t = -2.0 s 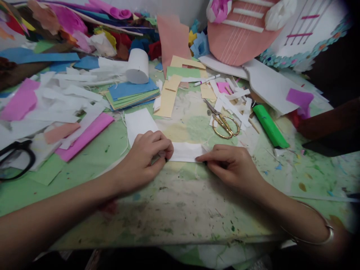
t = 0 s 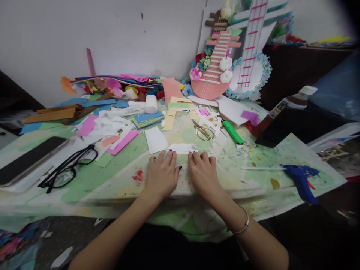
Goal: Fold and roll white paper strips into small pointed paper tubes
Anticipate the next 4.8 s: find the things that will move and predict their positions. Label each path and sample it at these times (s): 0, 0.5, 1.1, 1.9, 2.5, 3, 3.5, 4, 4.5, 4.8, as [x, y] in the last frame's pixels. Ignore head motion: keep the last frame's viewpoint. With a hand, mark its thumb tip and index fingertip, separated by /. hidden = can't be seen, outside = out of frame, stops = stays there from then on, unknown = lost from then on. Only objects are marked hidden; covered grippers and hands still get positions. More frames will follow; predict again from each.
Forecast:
white folded paper strip: [182, 149] [182, 149] [182, 150] [182, 149] [182, 150] [182, 149] [170, 139] [180, 142] [182, 145] [182, 144]
left hand: [178, 166]/[177, 153] [183, 168]/[179, 153] [181, 167]/[173, 154] [180, 168]/[172, 154] [173, 166]/[169, 156] [173, 166]/[170, 157] [172, 154]/[163, 137] [168, 144]/[169, 138] [170, 143]/[172, 144] [172, 145]/[175, 145]
right hand: [193, 164]/[190, 153] [193, 164]/[189, 156] [195, 164]/[192, 158] [197, 164]/[194, 154] [172, 150]/[169, 146] [174, 150]/[169, 151] [181, 127]/[181, 123] [194, 146]/[193, 141] [197, 146]/[193, 146] [197, 146]/[193, 146]

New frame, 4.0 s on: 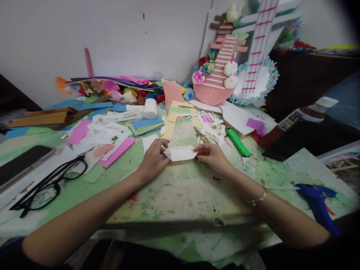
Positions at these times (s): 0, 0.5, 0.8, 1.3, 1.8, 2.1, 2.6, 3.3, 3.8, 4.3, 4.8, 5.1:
left hand: [167, 156]/[168, 150] [169, 156]/[171, 156] [171, 158]/[175, 157] [170, 158]/[172, 159] [169, 159]/[169, 161] [169, 158]/[169, 161] [170, 158]/[169, 162] [170, 158]/[169, 162] [170, 158]/[169, 161] [169, 159]/[169, 159] [171, 158]/[177, 160] [176, 166]/[178, 166]
right hand: [197, 159]/[195, 153] [199, 158]/[195, 158] [199, 158]/[195, 158] [199, 160]/[195, 160] [198, 160]/[197, 161] [198, 160]/[198, 161] [199, 161]/[197, 161] [197, 161]/[196, 162] [197, 161]/[197, 162] [198, 161]/[197, 162] [198, 160]/[190, 161] [197, 162]/[191, 164]

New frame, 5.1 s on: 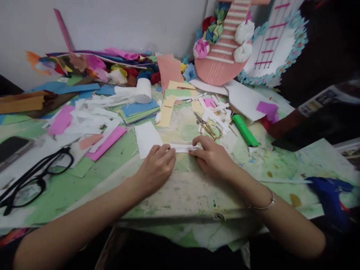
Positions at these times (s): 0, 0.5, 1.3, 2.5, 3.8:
left hand: [172, 159]/[175, 158] [173, 160]/[180, 151] [169, 160]/[173, 153] [169, 162]/[174, 153] [163, 152]/[171, 152]
right hand: [197, 154]/[189, 156] [191, 162]/[184, 151] [194, 163]/[192, 154] [193, 165]/[191, 161] [201, 143]/[191, 138]

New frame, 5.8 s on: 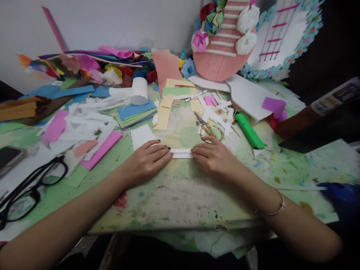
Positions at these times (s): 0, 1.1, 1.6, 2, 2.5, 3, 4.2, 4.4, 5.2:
left hand: [166, 161]/[175, 156] [168, 153]/[170, 154] [167, 149]/[165, 150] [168, 152]/[174, 152] [168, 152]/[166, 152] [169, 154]/[170, 155] [166, 153]/[165, 151] [166, 152]/[171, 151] [170, 152]/[170, 152]

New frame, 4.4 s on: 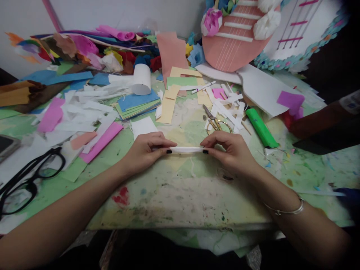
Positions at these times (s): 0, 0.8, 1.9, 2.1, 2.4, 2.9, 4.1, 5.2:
white folded paper strip: [186, 150] [185, 150] [176, 154] [181, 151] [183, 149] [185, 152] [188, 152] [191, 151]
left hand: [170, 148]/[176, 147] [175, 149]/[175, 149] [177, 153]/[176, 152] [174, 149]/[171, 149] [172, 150]/[170, 146] [169, 150]/[179, 145] [174, 148]/[179, 151] [202, 173]/[189, 148]
right hand: [207, 149]/[204, 148] [198, 150]/[191, 151] [193, 159]/[183, 155] [196, 155]/[189, 151] [203, 149]/[194, 147] [201, 150]/[200, 155] [203, 150]/[198, 150] [205, 148]/[201, 147]

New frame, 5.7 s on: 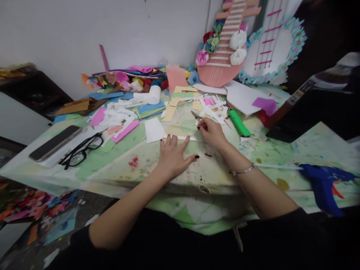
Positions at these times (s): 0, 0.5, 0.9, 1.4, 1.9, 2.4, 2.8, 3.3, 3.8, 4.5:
white folded paper strip: [183, 138] [181, 138] [180, 138] [178, 138] [175, 139] [173, 124] [188, 113] [171, 103] [165, 109] [166, 109]
left hand: [196, 155]/[189, 136] [198, 156]/[192, 138] [192, 165]/[186, 145] [176, 162]/[177, 138] [170, 137]/[173, 138] [165, 114]/[164, 120] [171, 112]/[163, 113] [161, 111]/[160, 106] [161, 111]/[160, 110] [159, 107]/[157, 109]
right hand: [201, 128]/[198, 127] [196, 135]/[190, 135] [185, 146]/[181, 142] [184, 146]/[182, 140] [181, 140]/[180, 138] [181, 129]/[180, 128] [186, 116]/[186, 119] [171, 105]/[174, 103] [165, 109]/[166, 108] [167, 110]/[168, 109]

